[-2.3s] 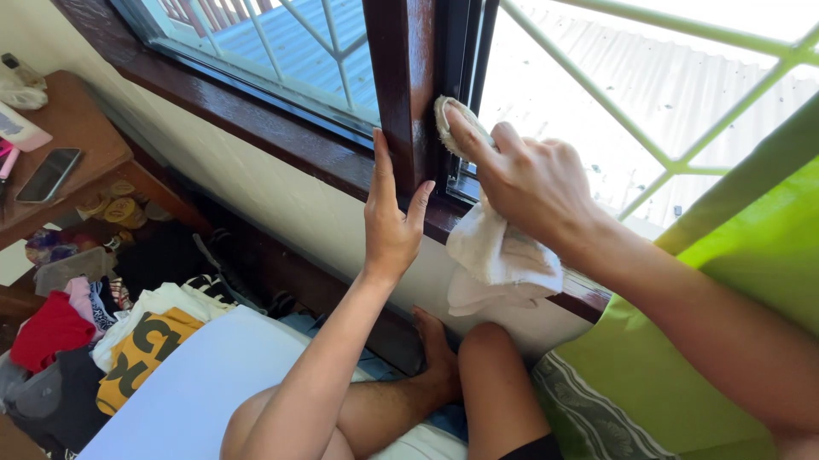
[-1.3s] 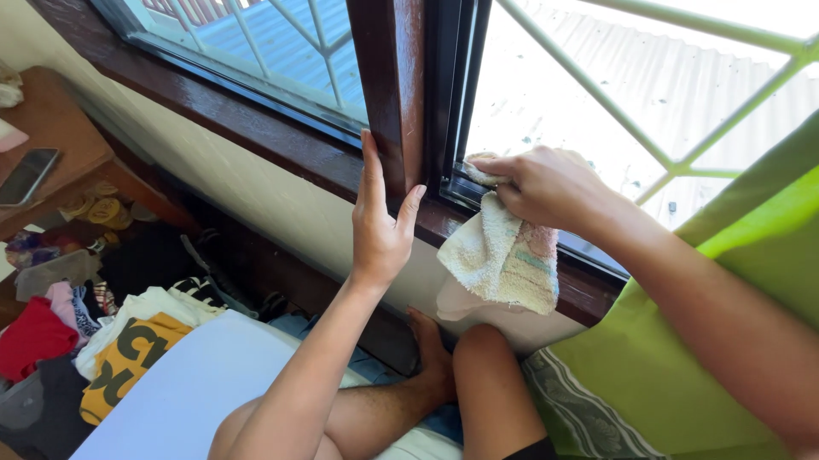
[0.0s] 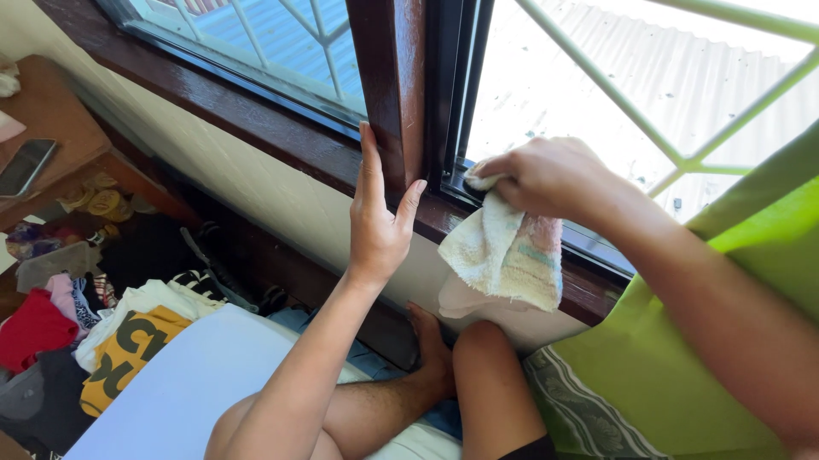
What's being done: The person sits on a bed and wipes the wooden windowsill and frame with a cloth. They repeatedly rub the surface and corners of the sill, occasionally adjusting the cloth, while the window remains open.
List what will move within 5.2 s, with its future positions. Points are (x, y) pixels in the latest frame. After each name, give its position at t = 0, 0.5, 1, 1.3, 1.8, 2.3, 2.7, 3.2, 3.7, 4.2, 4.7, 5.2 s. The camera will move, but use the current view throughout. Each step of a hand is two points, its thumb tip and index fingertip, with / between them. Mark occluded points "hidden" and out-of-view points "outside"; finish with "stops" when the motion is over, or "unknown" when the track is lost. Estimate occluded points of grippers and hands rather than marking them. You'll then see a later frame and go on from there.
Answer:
off-white cleaning cloth: (499, 253) (499, 255) (500, 256) (499, 255) (500, 256) (501, 255) (498, 256) (501, 259) (502, 258) (502, 262) (505, 244) (506, 231)
right hand: (500, 185)/(476, 178) (490, 181)/(466, 163) (481, 180)/(467, 161) (478, 180)/(467, 163) (481, 191)/(470, 173) (480, 191)/(468, 179) (482, 197)/(471, 183) (478, 198)/(454, 183) (474, 195)/(456, 180) (452, 214)/(452, 181) (478, 149)/(477, 146) (513, 101)/(508, 123)

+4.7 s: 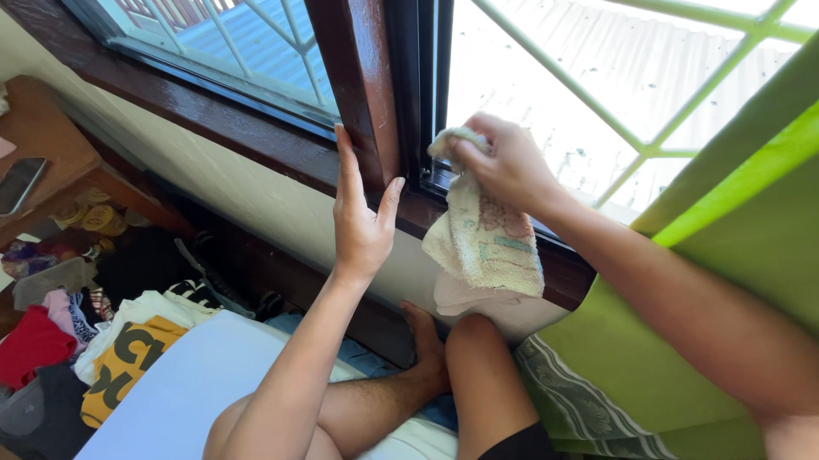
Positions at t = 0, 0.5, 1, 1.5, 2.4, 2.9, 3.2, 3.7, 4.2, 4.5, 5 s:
off-white cleaning cloth: (484, 236) (482, 223) (467, 237) (467, 236) (466, 240) (466, 237) (468, 241) (464, 241) (465, 244) (466, 248) (553, 288)
right hand: (452, 145)/(452, 143) (480, 96)/(479, 118) (444, 188)/(450, 183) (459, 182)/(436, 168) (456, 184)/(462, 184) (454, 182)/(457, 170) (448, 184)/(464, 164) (445, 187)/(458, 173) (444, 198)/(460, 195) (436, 219)/(451, 194) (565, 267)/(574, 246)

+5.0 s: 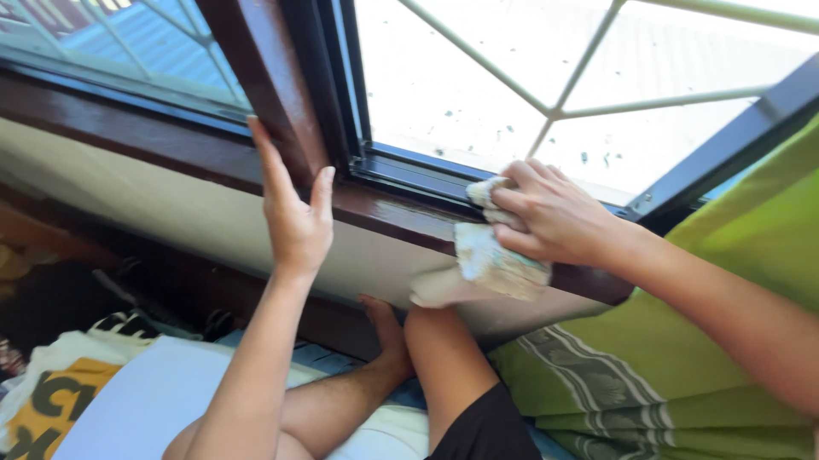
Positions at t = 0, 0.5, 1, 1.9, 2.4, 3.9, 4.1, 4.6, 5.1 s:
off-white cleaning cloth: (490, 256) (581, 289) (517, 273) (701, 297) (753, 332) (617, 285) (579, 282) (574, 275) (572, 270)
black-framed sliding window pane: (742, 151) (742, 151) (742, 151) (742, 151) outside (598, 97) (566, 96) (589, 94) (589, 94)
left hand: (327, 166)/(257, 127) (325, 164)/(255, 125) (324, 163)/(256, 122) (324, 170)/(255, 126) (305, 188)/(250, 144) (410, 96)/(458, 80) (408, 116)/(466, 75) (447, 198)/(450, 155) (457, 221)/(454, 177)
right hand: (498, 234)/(504, 213) (594, 263)/(619, 244) (510, 232)/(523, 217) (731, 201)/(744, 184) (818, 267)/(793, 255) (594, 190)/(576, 191) (546, 196)/(532, 180) (565, 197)/(568, 195) (559, 193)/(559, 195)

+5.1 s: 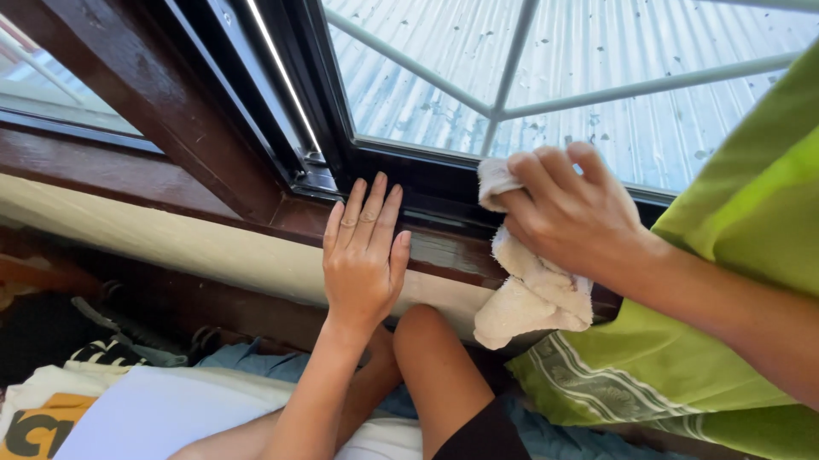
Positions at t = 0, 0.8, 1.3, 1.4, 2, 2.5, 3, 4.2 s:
off-white cleaning cloth: (531, 279) (527, 279) (527, 277) (529, 277) (527, 278) (524, 279) (525, 279) (510, 285)
right hand: (512, 195)/(513, 198) (506, 199)/(513, 202) (510, 196)/(508, 195) (512, 196)/(510, 195) (518, 197)/(518, 197) (518, 197)/(515, 197) (522, 197)/(514, 192) (462, 211)/(460, 218)

